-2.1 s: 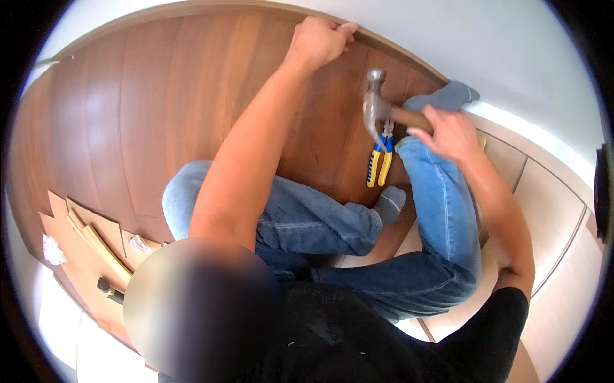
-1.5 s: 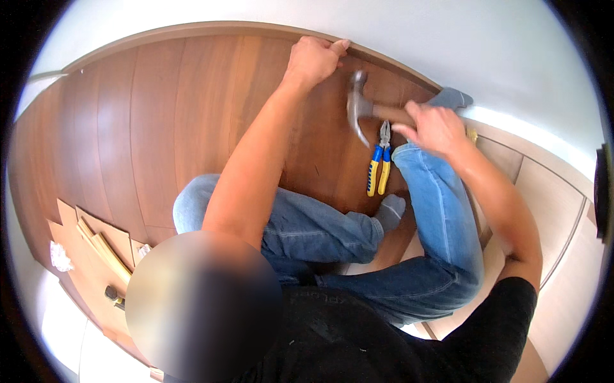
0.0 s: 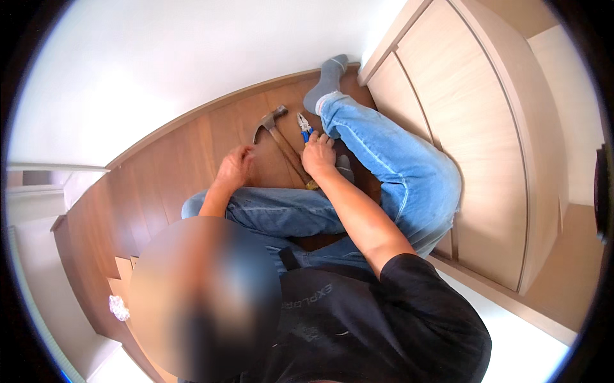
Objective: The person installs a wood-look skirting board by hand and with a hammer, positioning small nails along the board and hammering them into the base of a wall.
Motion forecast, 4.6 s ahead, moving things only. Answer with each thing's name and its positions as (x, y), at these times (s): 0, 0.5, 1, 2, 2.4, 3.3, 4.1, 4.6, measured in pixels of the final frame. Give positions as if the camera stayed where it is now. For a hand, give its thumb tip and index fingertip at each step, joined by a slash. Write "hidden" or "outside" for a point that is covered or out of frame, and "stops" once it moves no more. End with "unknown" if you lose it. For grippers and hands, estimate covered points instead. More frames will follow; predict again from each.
claw hammer with wooden handle: (286, 148) (286, 148) (286, 148) (189, 286) (189, 287) (187, 292) stops
pliers with blue and yellow handles: (309, 135) (282, 137) (289, 131) (180, 287) (187, 287) (179, 285) stops
left hand: (253, 156)/(250, 151) (213, 256)/(213, 259) (214, 317)/(215, 315) (218, 314)/(219, 316) (222, 317)/(223, 318) (118, 377)/(97, 381) unknown
right hand: (307, 146)/(319, 135) (282, 151)/(291, 131) (290, 144)/(292, 135) (188, 291)/(180, 280) (195, 290)/(183, 279) (246, 250)/(239, 248) unknown

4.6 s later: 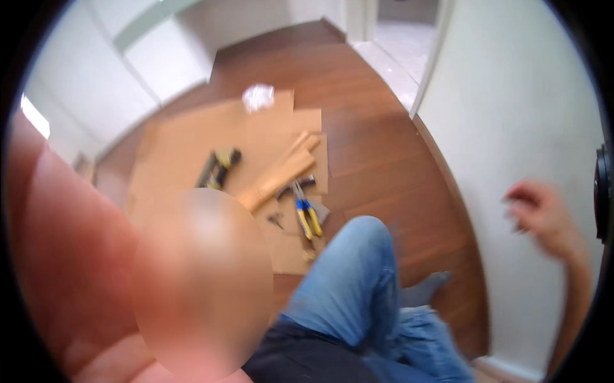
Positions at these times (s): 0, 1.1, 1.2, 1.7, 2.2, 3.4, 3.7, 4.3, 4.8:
pliers with blue and yellow handles: (305, 210) (313, 223) (311, 223) (312, 220) (300, 215) (300, 215) (300, 215) (300, 215) (305, 218)
bunch of small dark nails: (276, 220) (276, 220) (276, 220) (276, 220) (275, 229) (293, 214) (272, 207) (285, 231) hidden
left hand: (270, 200)/(269, 163) (225, 270)/(210, 271) (227, 269)/(212, 269) (221, 271)/(206, 270) (221, 272)/(205, 271) unknown
right hand: (510, 207)/(504, 206) (318, 231)/(331, 218) (314, 233)/(330, 218) (310, 237)/(321, 226) (279, 228)/(276, 221) (294, 214)/(291, 210) (284, 198)/(270, 202) (290, 225)/(286, 230) (302, 220)/(319, 215)

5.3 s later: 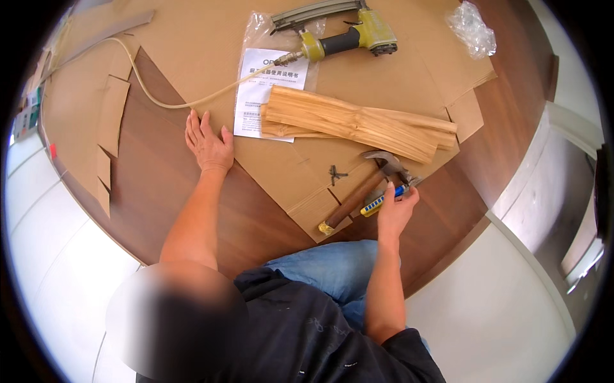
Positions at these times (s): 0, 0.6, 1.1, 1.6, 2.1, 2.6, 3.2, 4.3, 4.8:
claw hammer with wooden handle: (359, 192) (391, 213) (432, 224) (378, 339) (349, 358) hidden hidden hidden hidden
left hand: (225, 128)/(206, 112) (225, 125)/(206, 109) (227, 127)/(208, 111) (228, 125)/(209, 110) (357, 276)/(355, 274) unknown
right hand: (393, 183)/(403, 190) (402, 182)/(390, 187) (435, 204)/(435, 198) (374, 327)/(379, 324) (346, 347)/(348, 344) unknown

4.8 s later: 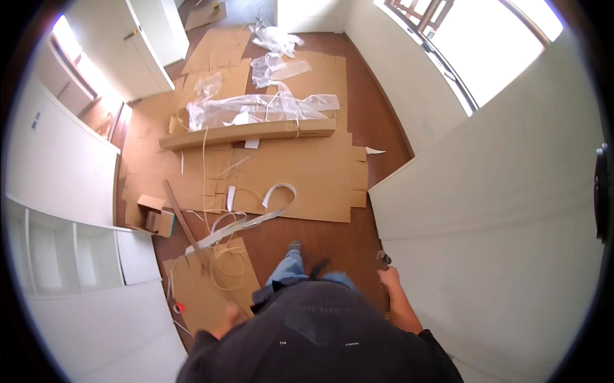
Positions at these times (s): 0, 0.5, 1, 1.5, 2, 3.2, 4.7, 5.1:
claw hammer with wooden handle: (386, 272) (376, 170) (371, 108) (361, 67) (347, 44) (339, 25) (329, 65) (325, 68)
left hand: (239, 301)/(242, 303) (269, 142)/(272, 149) (282, 133)/(282, 138) (323, 42)/(322, 44) (311, 31)/(306, 35) (327, 18)/(327, 19) (335, 50)/(336, 52) (328, 60)/(329, 62)
right hand: (381, 269)/(383, 272) (368, 164)/(370, 167) (363, 107)/(365, 108) (357, 66)/(356, 67) (343, 43)/(344, 46) (336, 25)/(337, 27) (328, 65)/(330, 67) (324, 67)/(327, 68)

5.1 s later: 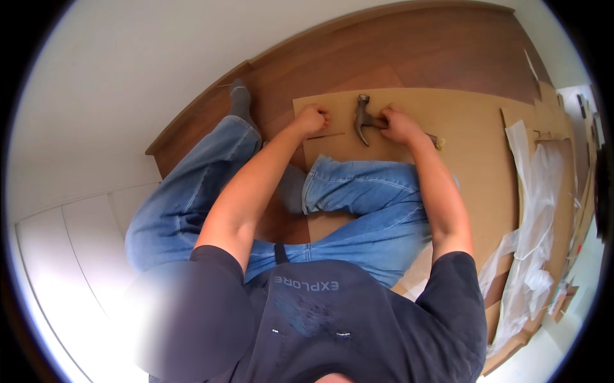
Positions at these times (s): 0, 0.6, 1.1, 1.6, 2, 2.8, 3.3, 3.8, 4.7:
left hand: (322, 118)/(329, 115) (318, 111)/(323, 105) (208, 276)/(207, 275) (268, 316)/(271, 309) (264, 336)/(267, 329) (232, 289)/(241, 297) (219, 281)/(228, 288) (243, 273)/(263, 263) (251, 272)/(258, 273)
right hand: (384, 130)/(384, 119) (387, 131)/(386, 116) (429, 153)/(429, 147) (407, 299)/(408, 298) (421, 286)/(422, 284) (385, 296)/(383, 294) (337, 289)/(335, 283) (343, 264)/(345, 251) (290, 271)/(292, 255)

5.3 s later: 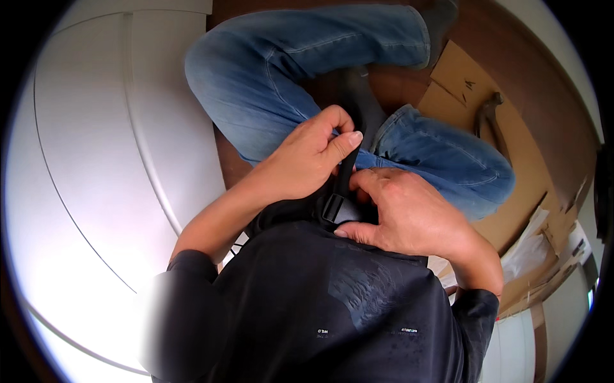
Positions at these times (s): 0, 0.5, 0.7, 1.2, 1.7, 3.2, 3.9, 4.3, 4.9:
single small nail: hidden hidden hidden hidden hidden (373, 227) (300, 294) (189, 140) (271, 54)
left hand: (356, 132)/(344, 136) (349, 219)/(362, 182) (358, 239)/(371, 201) (358, 213)/(369, 186) (416, 106)/(414, 98) (361, 237)/(360, 223) (292, 291)/(275, 286) (191, 149)/(185, 140) (267, 56)/(270, 60)
right hand: (355, 225)/(363, 190) (401, 246)/(398, 208) (401, 238)/(402, 211) (427, 194)/(427, 184) (478, 95)/(476, 92) (369, 228)/(365, 218) (432, 225)/(452, 232) (566, 141)/(565, 134) (417, 100)/(436, 103)

